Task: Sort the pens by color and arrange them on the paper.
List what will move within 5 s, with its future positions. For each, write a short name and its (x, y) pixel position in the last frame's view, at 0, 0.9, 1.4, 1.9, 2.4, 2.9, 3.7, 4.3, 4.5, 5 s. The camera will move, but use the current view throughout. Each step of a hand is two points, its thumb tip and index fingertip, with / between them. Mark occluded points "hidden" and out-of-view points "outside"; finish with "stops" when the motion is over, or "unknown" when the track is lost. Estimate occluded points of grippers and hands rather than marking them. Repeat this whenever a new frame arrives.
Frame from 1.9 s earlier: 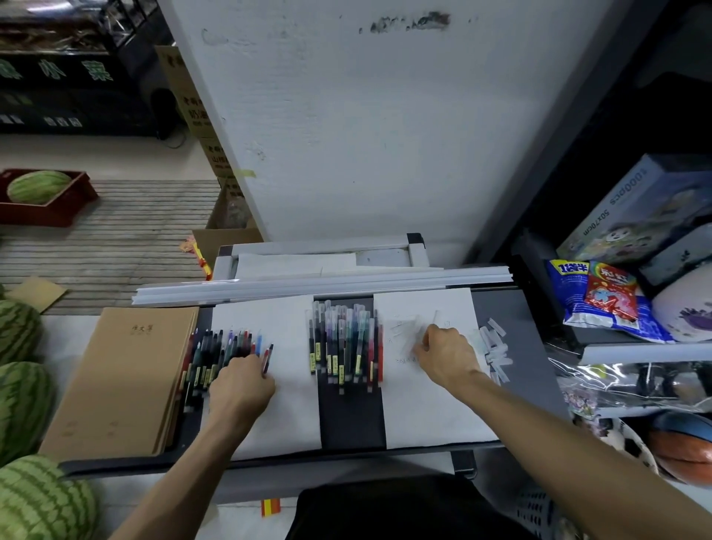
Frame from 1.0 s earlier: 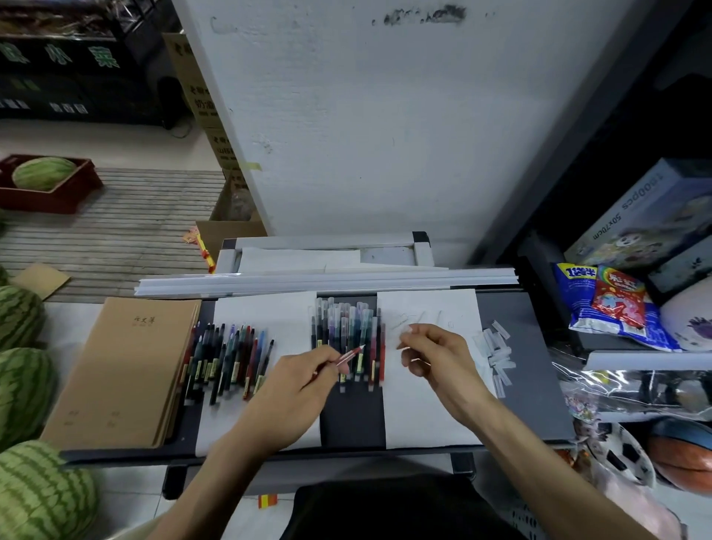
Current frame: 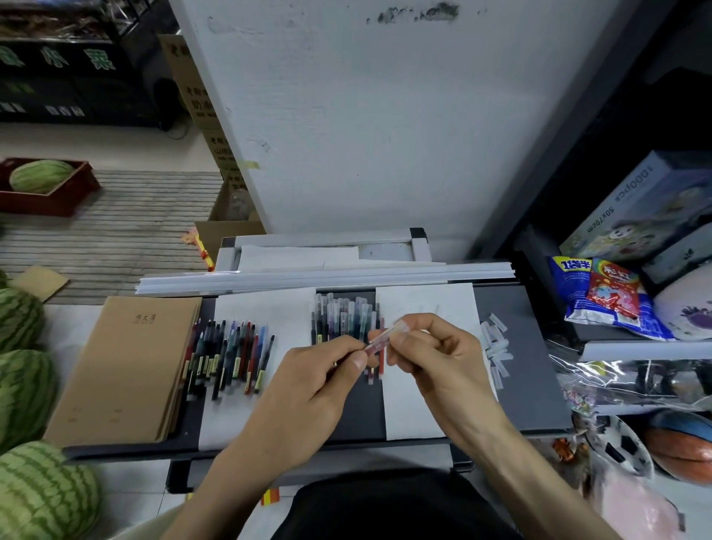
red pen: (367, 350) (334, 357) (304, 347) (298, 337) (285, 348) stops
black pen: (264, 363) (264, 363) (263, 358) (263, 353) (263, 349) (277, 348) (285, 379) (300, 382) (291, 377) (299, 392)
clear pen cap: (389, 334) (339, 340) (320, 327) (304, 316) (297, 320) stops
clear pen cap: hidden hidden hidden hidden (443, 348) (380, 350) (345, 360) (337, 356) (313, 355) hidden
left hand: (359, 352)/(372, 365) (327, 357)/(334, 363) (311, 330)/(304, 331) (312, 348)/(307, 345) (266, 354)/(264, 351) (283, 351)/(284, 359) (326, 370)/(334, 389) (332, 371)/(345, 375) (313, 371)/(316, 373) (320, 365)/(310, 364)
right hand: (395, 336)/(395, 337) (382, 352)/(378, 357) (435, 371)/(440, 358) (444, 367)/(444, 350) (444, 367)/(445, 364) (385, 356)/(382, 346) (357, 362)/(347, 357) (345, 362)/(334, 369) (376, 378)/(372, 383) (461, 369)/(469, 354)

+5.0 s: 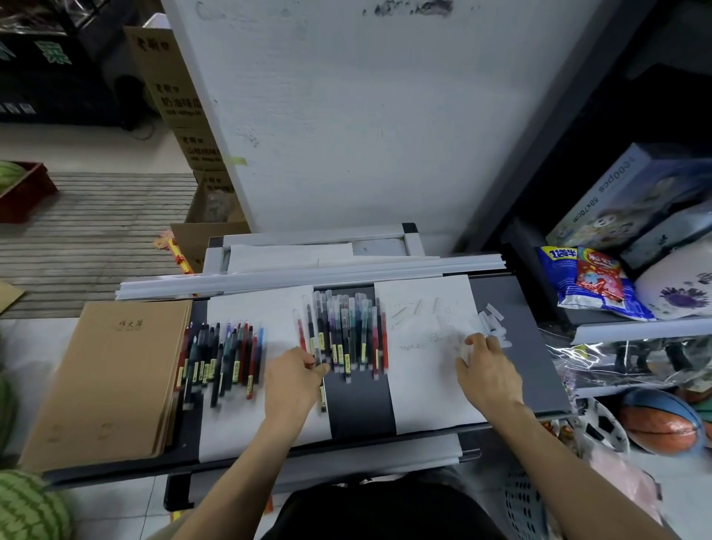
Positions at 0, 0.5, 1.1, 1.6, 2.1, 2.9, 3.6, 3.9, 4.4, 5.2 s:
blue pen: (258, 354) (258, 354) (264, 345) (263, 347) (326, 363) (342, 364) (323, 370) (322, 361) (326, 360) (328, 383)
clear pen cap: (467, 351) (462, 349) (378, 370) (367, 352) (365, 332) (360, 342) (320, 345) (319, 337) (324, 339) (324, 347)
clear pen cap: hidden hidden hidden hidden hidden hidden hidden hidden (470, 340) (412, 365)
left hand: (324, 364)/(313, 364) (318, 363)/(307, 367) (266, 358)/(253, 368) (261, 357)/(256, 375) (316, 369)/(318, 392) (334, 370)/(333, 397) (328, 371)/(320, 375) (320, 363)/(313, 365) (328, 364)/(318, 357) (250, 362)/(245, 359)
right hand: (464, 359)/(471, 344) (467, 355)/(466, 343) (378, 372)/(374, 363) (368, 359)/(363, 350) (378, 335)/(372, 317) (364, 345)/(364, 326) (402, 363)/(399, 350) (459, 348)/(460, 339) (476, 343)/(476, 338) (403, 359)/(398, 347)

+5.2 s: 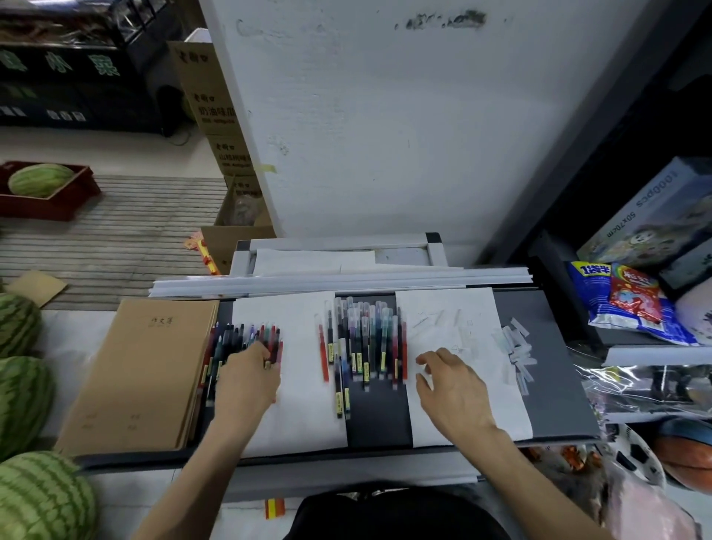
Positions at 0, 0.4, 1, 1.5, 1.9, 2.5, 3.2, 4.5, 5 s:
red pen: (278, 355) (278, 354) (296, 370) (379, 372) (376, 372) (373, 380) (331, 381) (334, 391) (334, 391)
black pen: hidden hidden (278, 354) (278, 354) (278, 354) (278, 354) (278, 354) (288, 350) (357, 366)
clear pen cap: (431, 377) (394, 391) (379, 379) (405, 343) (387, 357) (383, 362) (327, 353) (330, 357) hidden
clear pen cap: hidden hidden hidden hidden hidden hidden hidden (474, 357) (429, 352)
left hand: (271, 364)/(266, 361) (277, 357)/(273, 364) (304, 376)/(294, 383) (353, 373)/(369, 380) (363, 372)/(370, 392) (373, 377)/(379, 399) (336, 358)/(325, 357) (280, 365)/(273, 368) (350, 375)/(350, 386)
right hand: (422, 370)/(418, 358) (392, 384)/(390, 380) (386, 370)/(381, 370) (416, 348)/(406, 333) (391, 357)/(391, 342) (388, 360)/(385, 346) (474, 363)/(476, 352) (475, 361)/(478, 355) (438, 342)/(428, 343)

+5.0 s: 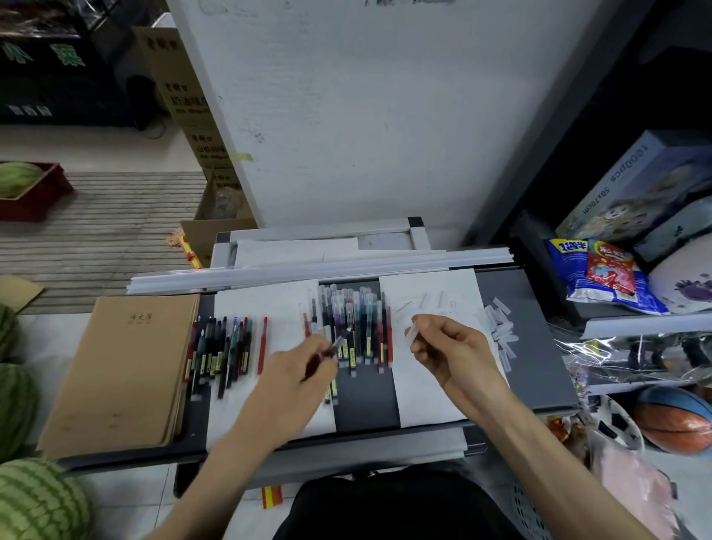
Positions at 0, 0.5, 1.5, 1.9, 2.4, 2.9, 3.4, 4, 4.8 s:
black pen: (333, 347) (352, 365) (354, 360) (360, 370) (328, 346) (333, 345) (330, 350) (330, 350) hidden
red pen: (263, 345) (263, 345) (263, 345) (263, 345) (263, 345) (263, 345) (263, 345) (265, 334) (358, 340)
clear pen cap: (411, 333) (386, 345) (373, 346) (376, 352) (328, 331) (331, 322) hidden hidden hidden
clear pen cap: hidden hidden hidden hidden hidden hidden (458, 328) (388, 343) (386, 334)
left hand: (333, 361)/(333, 371) (353, 368)/(361, 376) (354, 357)/(356, 376) (365, 372)/(364, 396) (331, 344)/(333, 345) (338, 339)/(324, 347) (300, 335)/(293, 337) (267, 342)/(261, 349) (344, 347)/(349, 358)
right hand: (419, 323)/(409, 325) (398, 330)/(391, 324) (387, 332)/(385, 325) (383, 347)/(377, 331) (398, 363)/(393, 353) (473, 341)/(473, 331) (464, 337)/(463, 320) (391, 344)/(384, 331) (398, 331)/(388, 325)

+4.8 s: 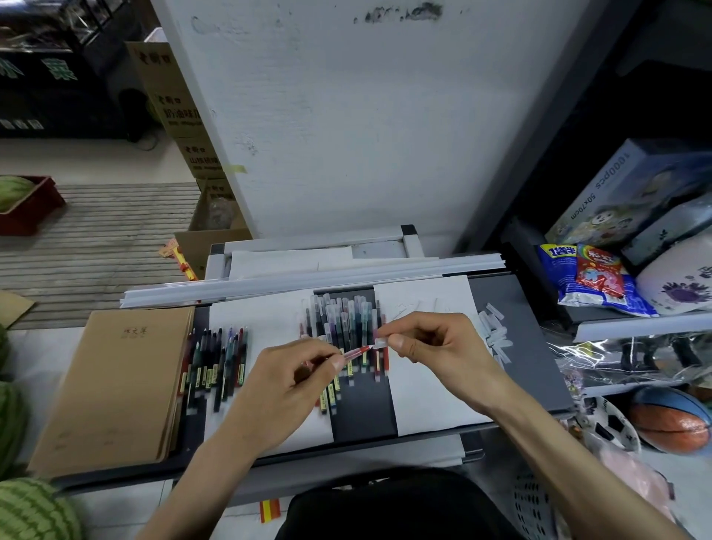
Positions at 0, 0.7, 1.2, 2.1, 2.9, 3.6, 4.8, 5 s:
red pen: (349, 355) (338, 358) (351, 359) (294, 363) stops
green pen: (241, 355) (241, 355) (241, 355) (241, 355) (247, 336) (311, 319) (349, 347) (350, 350)
clear pen cap: (380, 343) (370, 351) (375, 359) (292, 335) stops
clear pen cap: hidden hidden hidden (447, 325) (394, 344) (374, 330) (368, 355) (368, 353)
left hand: (339, 357)/(345, 368) (343, 355)/(345, 366) (360, 361)/(350, 386) (293, 354)/(288, 353) (245, 349)/(237, 356) (309, 349)/(319, 351) (352, 354)/(349, 374) (352, 363)/(346, 383)
right hand: (393, 340)/(382, 335) (382, 344)/(374, 342) (382, 350)/(376, 353) (445, 329)/(449, 320) (391, 348)/(392, 345) (373, 333)/(364, 328) (374, 353)/(364, 354) (368, 354)/(363, 351)

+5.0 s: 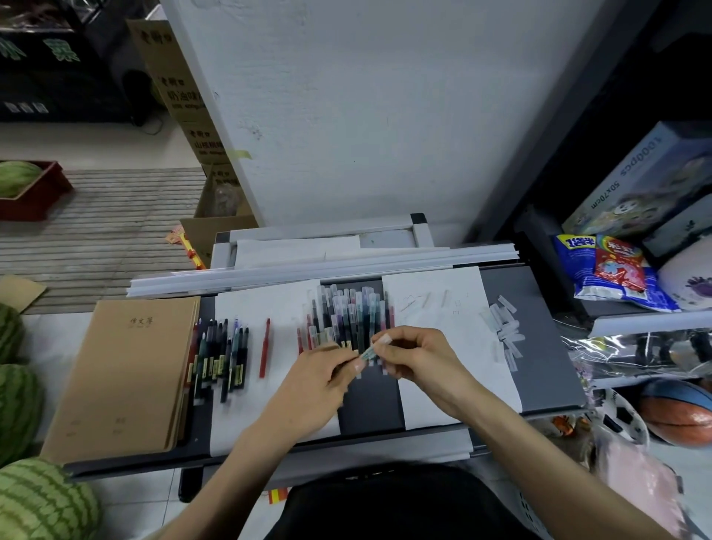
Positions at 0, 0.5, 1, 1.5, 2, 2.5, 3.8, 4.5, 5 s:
green pen: (360, 357) (311, 328) (320, 335) hidden hidden hidden hidden hidden hidden
red pen: (265, 347) (265, 347) (265, 347) (264, 329) (282, 329) (360, 336) (302, 349) (296, 363) (295, 365)
clear pen cap: (376, 347) (316, 310) (314, 311) hidden hidden hidden hidden hidden hidden
clear pen cap: hidden hidden (441, 297) (445, 305) (380, 333) (389, 318) (317, 333) (292, 331) (289, 331)
left hand: (359, 358)/(353, 378) (315, 315)/(307, 329) (318, 327)/(304, 335) (267, 329)/(261, 330) (280, 333)/(284, 337) (349, 341)/(359, 337) (306, 349)/(313, 352) (300, 349)/(293, 349) (257, 349)/(255, 351)
right hand: (376, 349)/(372, 346) (442, 332)/(438, 328) (446, 300)/(447, 284) (450, 314)/(449, 301) (392, 329)/(386, 329) (406, 313)/(397, 312) (380, 342)/(378, 337) (426, 301)/(425, 289) (443, 309)/(445, 310)

